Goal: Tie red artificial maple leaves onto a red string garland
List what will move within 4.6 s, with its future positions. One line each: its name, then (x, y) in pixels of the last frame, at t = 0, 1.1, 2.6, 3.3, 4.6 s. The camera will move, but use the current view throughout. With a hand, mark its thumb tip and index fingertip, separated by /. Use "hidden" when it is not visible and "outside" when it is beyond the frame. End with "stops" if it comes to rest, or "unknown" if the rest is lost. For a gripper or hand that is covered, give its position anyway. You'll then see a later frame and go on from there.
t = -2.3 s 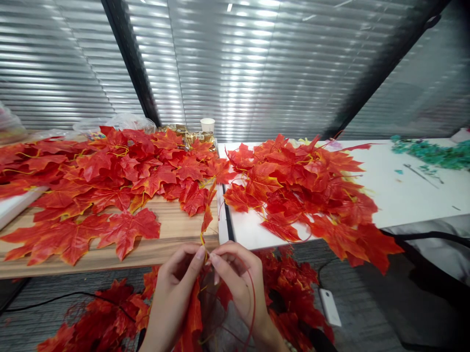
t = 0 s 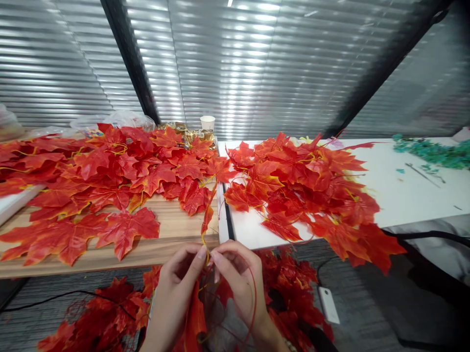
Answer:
red maple leaf sprig: (205, 248) (207, 250) (207, 250) (208, 252) (211, 257)
left hand: (208, 252)/(210, 257) (210, 253)/(212, 261) (209, 252)/(212, 258) (215, 261)/(214, 268) (219, 265)/(217, 275)
right hand: (213, 255)/(209, 261) (214, 254)/(209, 259) (213, 254)/(208, 259) (219, 254)/(216, 260) (221, 255)/(220, 259)

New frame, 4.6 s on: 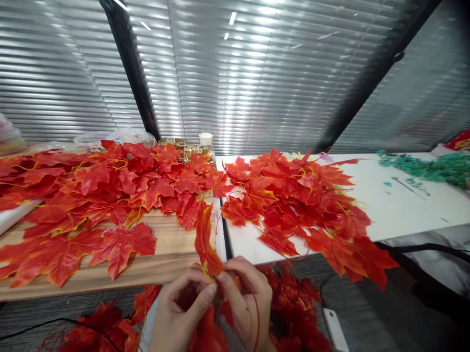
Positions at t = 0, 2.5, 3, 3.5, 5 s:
red string leaf garland: (258, 318) (220, 293) (212, 303) (276, 264) (247, 269)
red maple leaf sprig: (209, 274) (194, 260) (175, 275) (198, 221) (180, 237)
right hand: (219, 272)/(217, 276) (196, 277)/(188, 287) (183, 301)/(183, 290) (223, 233)/(224, 236) (189, 242)/(196, 250)

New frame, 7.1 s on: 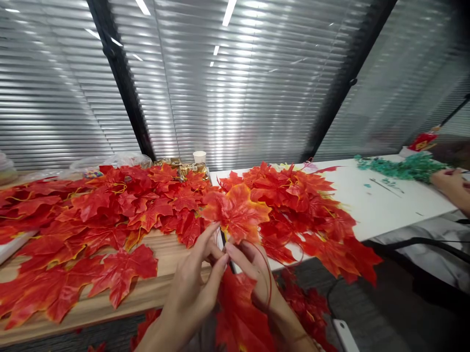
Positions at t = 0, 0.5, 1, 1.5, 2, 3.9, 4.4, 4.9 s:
red string leaf garland: (267, 279) (273, 313) (273, 299) (275, 330) (286, 345) (210, 274) (203, 260) (211, 267)
red maple leaf sprig: (229, 244) (225, 257) (228, 253) (213, 278) (215, 286) (237, 178) (232, 174) hidden
left hand: (222, 255)/(221, 222) (220, 289)/(225, 254) (222, 284)/(237, 252) (213, 298)/(223, 275) (216, 307)/(211, 280) (178, 256)/(211, 253) (190, 252)/(208, 243) (207, 281)/(212, 260)
right hand: (226, 243)/(225, 250) (228, 271)/(224, 283) (232, 270)/(229, 272) (224, 291)/(221, 278) (230, 302)/(226, 275) (259, 198)/(255, 191) (286, 258)/(321, 248) unknown

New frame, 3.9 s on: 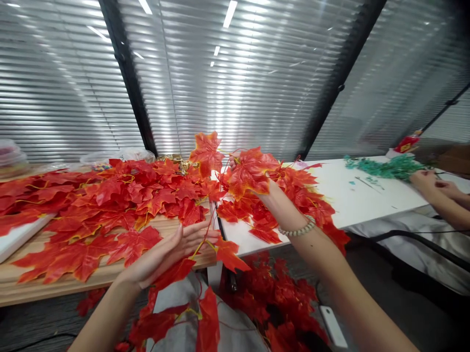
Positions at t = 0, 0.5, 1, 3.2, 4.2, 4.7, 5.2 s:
red string leaf garland: (208, 240) (203, 234) (209, 239) (204, 272) (199, 281) (198, 287) (196, 286)
red maple leaf sprig: (134, 243) (134, 243) (134, 243) (134, 243) (145, 236) (163, 248) (183, 243)
left hand: (183, 225)/(209, 225) (192, 225)/(206, 221) (205, 247)/(210, 235) (172, 264)/(171, 247) (149, 240)/(151, 238) (149, 252)/(148, 267) unknown
right hand: (248, 184)/(246, 179) (271, 235)/(299, 226) unknown

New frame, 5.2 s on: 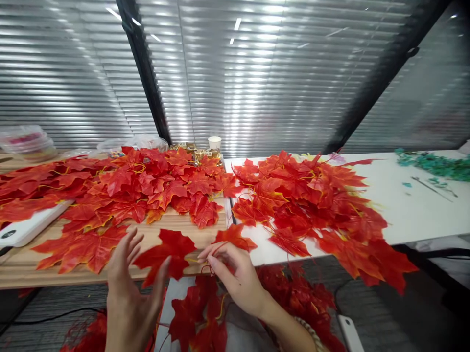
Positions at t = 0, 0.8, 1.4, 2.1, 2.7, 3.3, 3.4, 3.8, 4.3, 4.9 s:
red string leaf garland: (204, 313) (211, 314) (261, 279) (266, 290) (262, 286) (258, 281) (257, 280) (255, 276) stops
red maple leaf sprig: (191, 254) (211, 257) (240, 255) (224, 243) (221, 245) (222, 247) (221, 246) (220, 245) (221, 245) (224, 250)
right hand: (210, 259)/(205, 261) (242, 248)/(240, 252) (236, 285)/(233, 285) (236, 286)/(228, 284) (232, 286)/(224, 284) (229, 285)/(218, 284) (228, 284)/(217, 283) (226, 281)/(215, 282) (226, 279)/(218, 280) (226, 283)/(217, 285)

